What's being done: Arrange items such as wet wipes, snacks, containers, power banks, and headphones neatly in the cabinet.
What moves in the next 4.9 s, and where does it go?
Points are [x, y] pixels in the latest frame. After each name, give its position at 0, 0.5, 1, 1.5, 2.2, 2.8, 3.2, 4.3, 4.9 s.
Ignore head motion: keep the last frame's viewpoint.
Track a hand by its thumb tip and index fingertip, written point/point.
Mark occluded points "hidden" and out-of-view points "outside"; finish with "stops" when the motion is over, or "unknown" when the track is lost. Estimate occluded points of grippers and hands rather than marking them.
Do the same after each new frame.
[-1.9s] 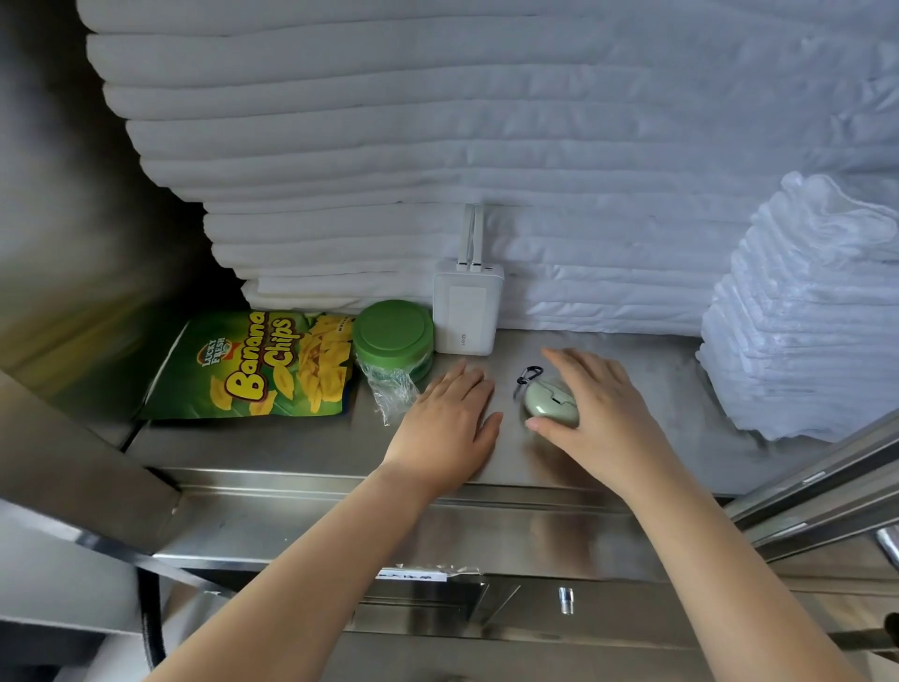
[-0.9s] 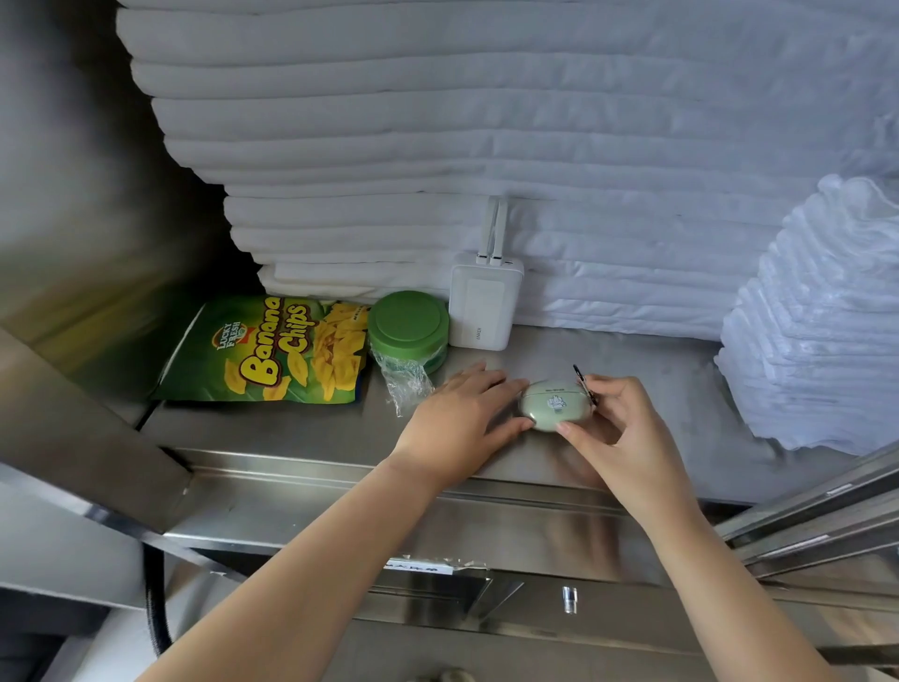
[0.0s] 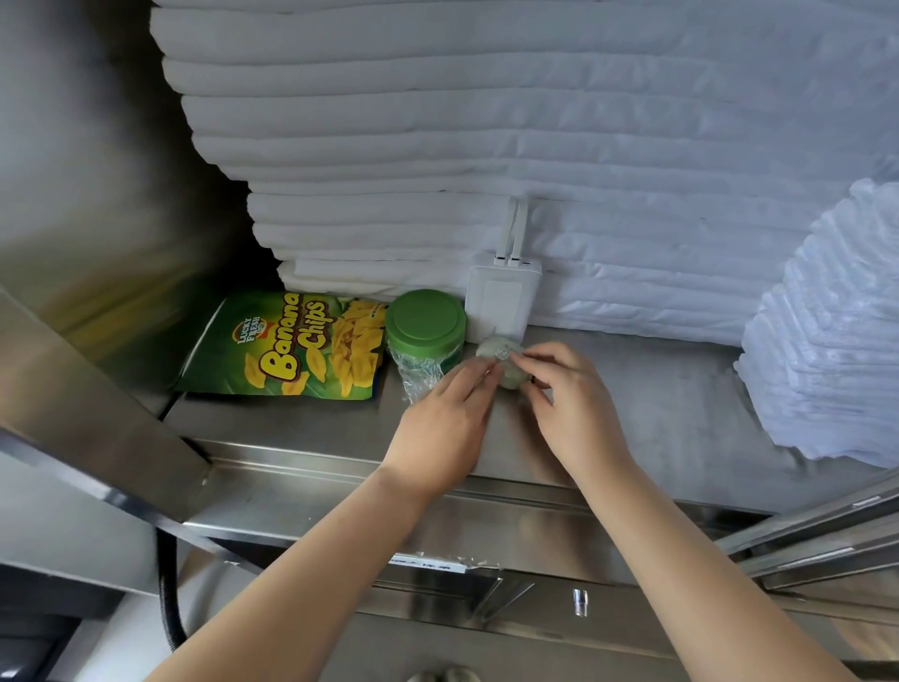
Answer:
pale green earbud case: [501, 361] [492, 358] [490, 360] [491, 360] [495, 361] [495, 366] [495, 358] [501, 369] [538, 417]
left hand: [476, 403]/[496, 366] [471, 409]/[478, 361] [478, 413]/[494, 368] [478, 416]/[492, 369] [479, 412]/[493, 365] [479, 410]/[495, 369] [489, 401]/[499, 360] [488, 406]/[494, 368] [695, 577]/[707, 507]
right hand: [527, 384]/[512, 355] [503, 382]/[501, 350] [504, 283]/[522, 263] [499, 275]/[515, 274] [518, 297]/[529, 260] [531, 333]/[544, 286] [503, 350]/[528, 280] [545, 431]/[553, 392] [702, 610]/[692, 549]

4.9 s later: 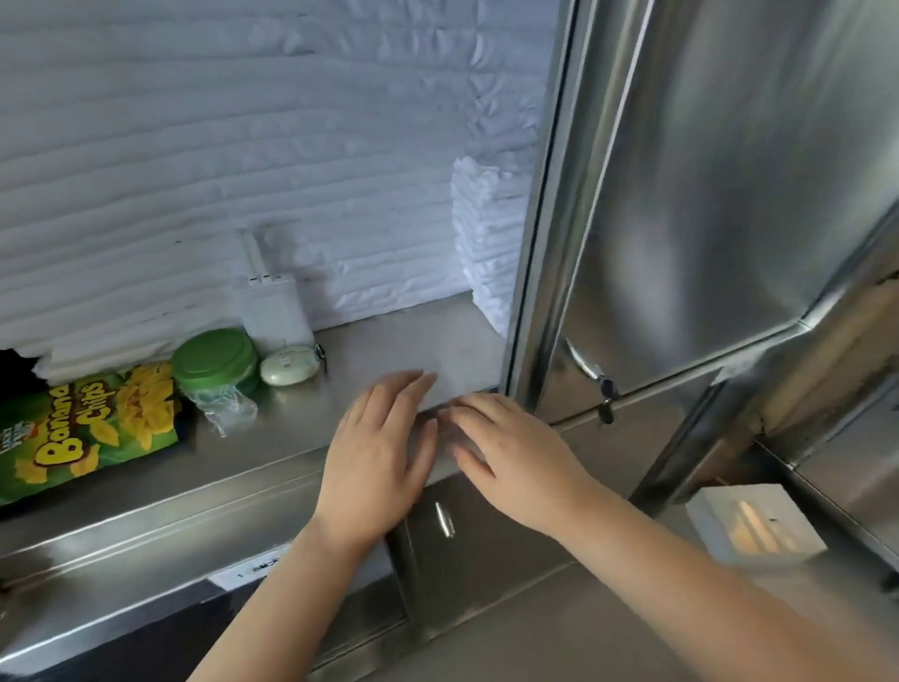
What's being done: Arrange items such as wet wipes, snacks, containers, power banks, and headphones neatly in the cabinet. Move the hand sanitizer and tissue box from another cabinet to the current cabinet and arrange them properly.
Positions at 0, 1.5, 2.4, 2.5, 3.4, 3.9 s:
left hand: [431, 420]/[429, 377] outside outside outside outside outside
right hand: [451, 442]/[444, 413] outside outside outside outside outside

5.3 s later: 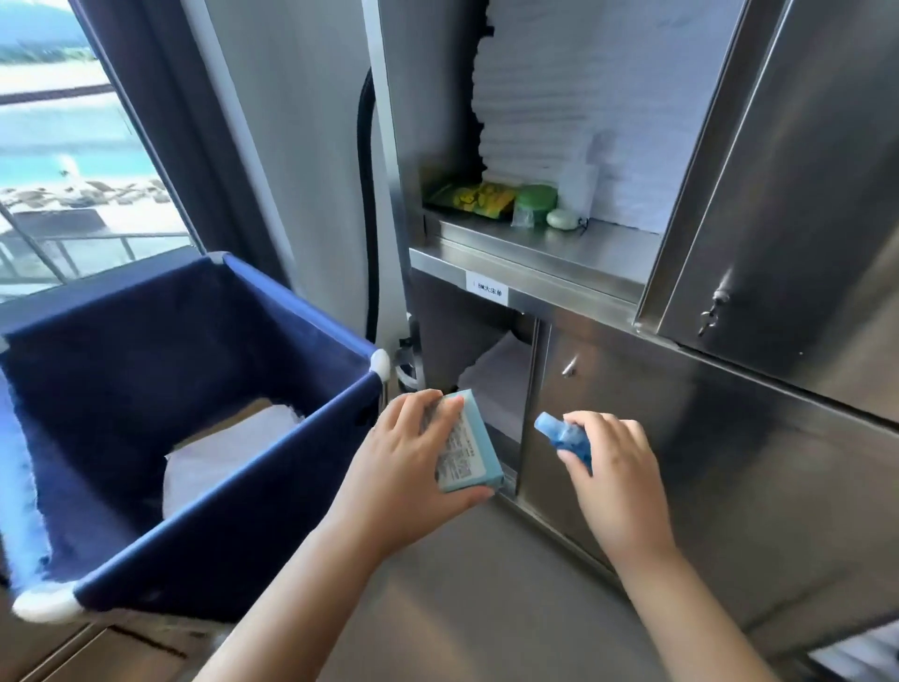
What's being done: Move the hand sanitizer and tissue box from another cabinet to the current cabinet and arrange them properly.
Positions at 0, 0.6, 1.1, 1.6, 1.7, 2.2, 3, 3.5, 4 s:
light blue tissue box: [461, 444] [505, 220] [547, 202] [549, 204] [550, 201] [551, 210] stops
small blue hand sanitizer bottle: [567, 436] [568, 256] [603, 243] [609, 241] [609, 241] [608, 241] [604, 230] stops
left hand: [495, 489]/[461, 393] [523, 262]/[508, 223] [558, 242]/[563, 219] [559, 244]/[567, 225] [560, 242]/[572, 222] [587, 236]/[593, 232] [587, 233]/[602, 225] [585, 230]/[609, 214] [584, 230]/[609, 212]
right hand: [564, 460]/[568, 430] [563, 272]/[570, 248] [599, 256]/[608, 238] [610, 254]/[628, 230] [614, 251]/[631, 233] [619, 247]/[626, 240] [611, 247]/[622, 231] [612, 253]/[626, 229] [609, 254]/[615, 229]

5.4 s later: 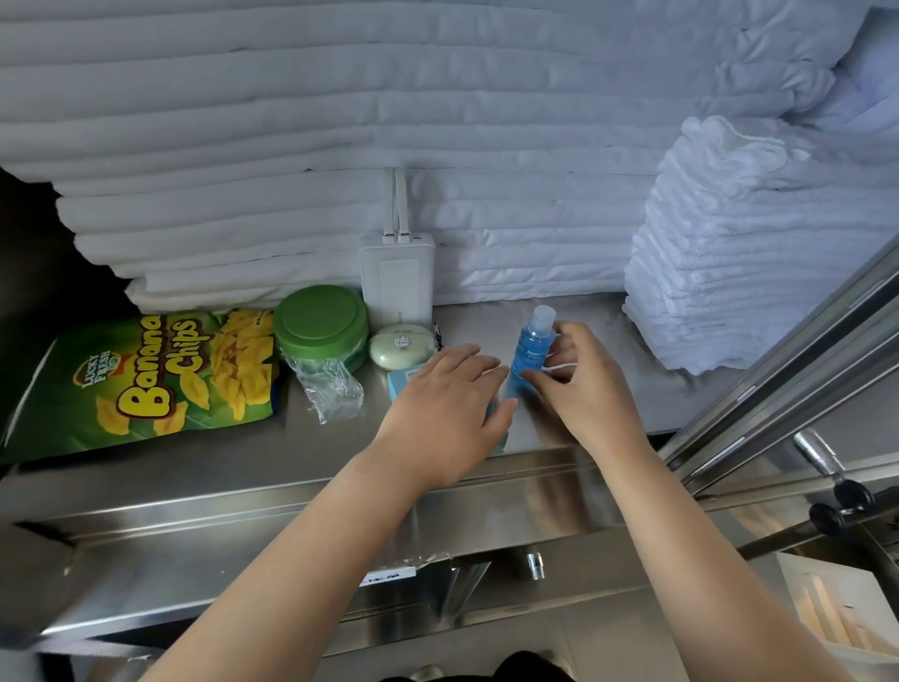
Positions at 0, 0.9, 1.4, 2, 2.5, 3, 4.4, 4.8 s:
light blue tissue box: [447, 408] [447, 413] [448, 415] [445, 417] [466, 413] [488, 398] [483, 375] [515, 368]
small blue hand sanitizer bottle: [532, 347] [450, 302] stops
left hand: [513, 394]/[510, 359] [455, 417]/[465, 389] [456, 418]/[464, 387] [454, 468]/[448, 400] [476, 456]/[473, 396] [471, 445]/[488, 414] [466, 422]/[453, 339] [500, 410]/[486, 329]
right hand: [521, 372]/[541, 331] [451, 327]/[457, 304] [475, 329]/[470, 307] [489, 457]/[465, 351] [507, 439]/[482, 353] [506, 418]/[493, 360] [499, 412]/[494, 326] [533, 406]/[528, 304]

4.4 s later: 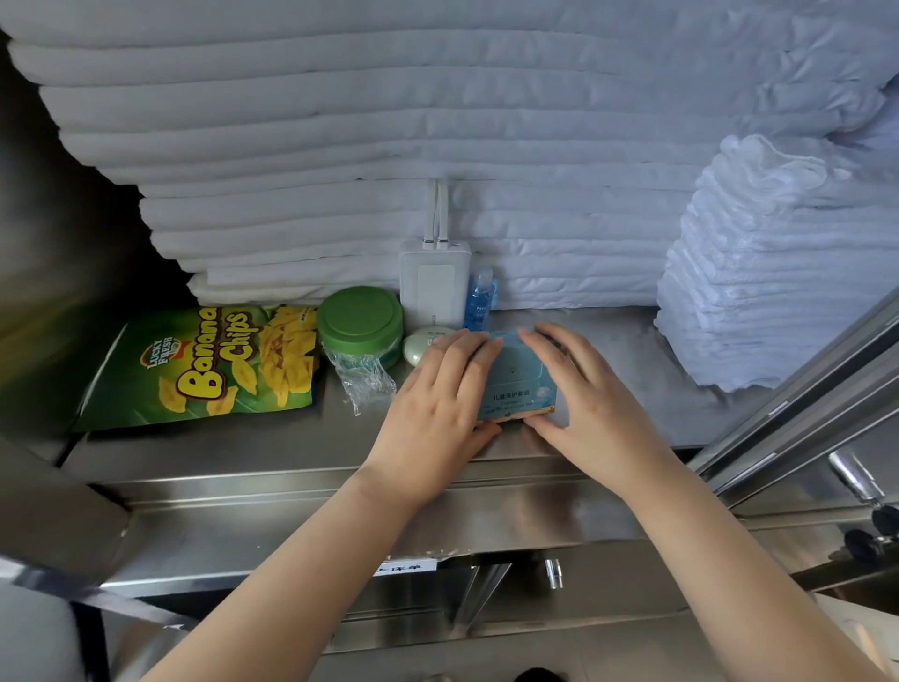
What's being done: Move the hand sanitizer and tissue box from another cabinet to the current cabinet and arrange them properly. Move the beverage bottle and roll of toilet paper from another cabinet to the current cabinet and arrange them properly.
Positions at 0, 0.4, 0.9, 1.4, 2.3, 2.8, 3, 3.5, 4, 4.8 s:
light blue tissue box: [511, 377] [543, 372] [546, 368] [539, 358] [535, 318] [551, 337] [551, 337] hidden hidden hidden
left hand: [493, 422]/[484, 341] [526, 412]/[516, 334] [526, 395]/[516, 337] [510, 423]/[520, 371] [520, 379]/[526, 320] [734, 486]/[725, 464] outside unknown
right hand: [525, 415]/[524, 330] [559, 411]/[559, 312] [566, 393]/[554, 333] [574, 417]/[557, 369] [560, 376]/[554, 323] [696, 539]/[665, 494] outside unknown

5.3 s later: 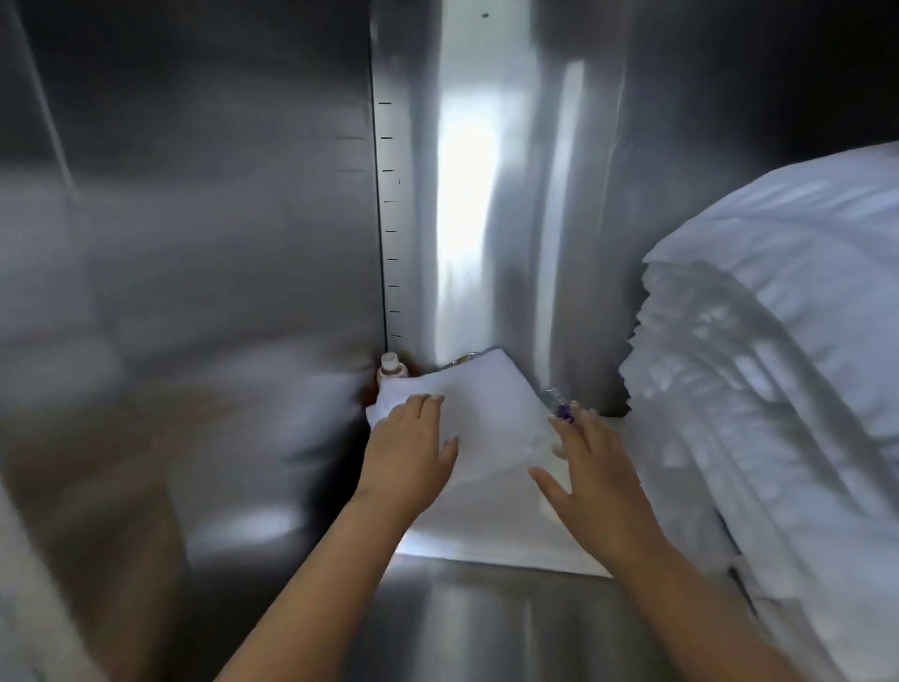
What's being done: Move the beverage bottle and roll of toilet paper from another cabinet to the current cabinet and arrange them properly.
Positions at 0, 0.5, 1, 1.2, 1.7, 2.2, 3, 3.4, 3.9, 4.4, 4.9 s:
orange beverage bottle: [392, 375] [392, 375] [392, 375] [397, 373] [397, 352] [429, 407] [442, 526] outside hidden hidden hidden
white toilet paper roll: [555, 492] [545, 465] [543, 459] [545, 455] [544, 451] [545, 451] [520, 515] outside hidden hidden hidden
left hand: [457, 426]/[440, 385] [435, 406]/[428, 386] [401, 371]/[398, 355] [396, 373]/[395, 355] [391, 332]/[396, 308] [434, 360]/[433, 341] [459, 471]/[453, 484] outside unknown
right hand: [530, 465]/[551, 416] [529, 454]/[534, 453] [530, 449]/[536, 450] [529, 446]/[536, 450] [526, 448]/[536, 449] [533, 447]/[538, 453] [496, 483]/[485, 471] [377, 660]/[361, 653] unknown

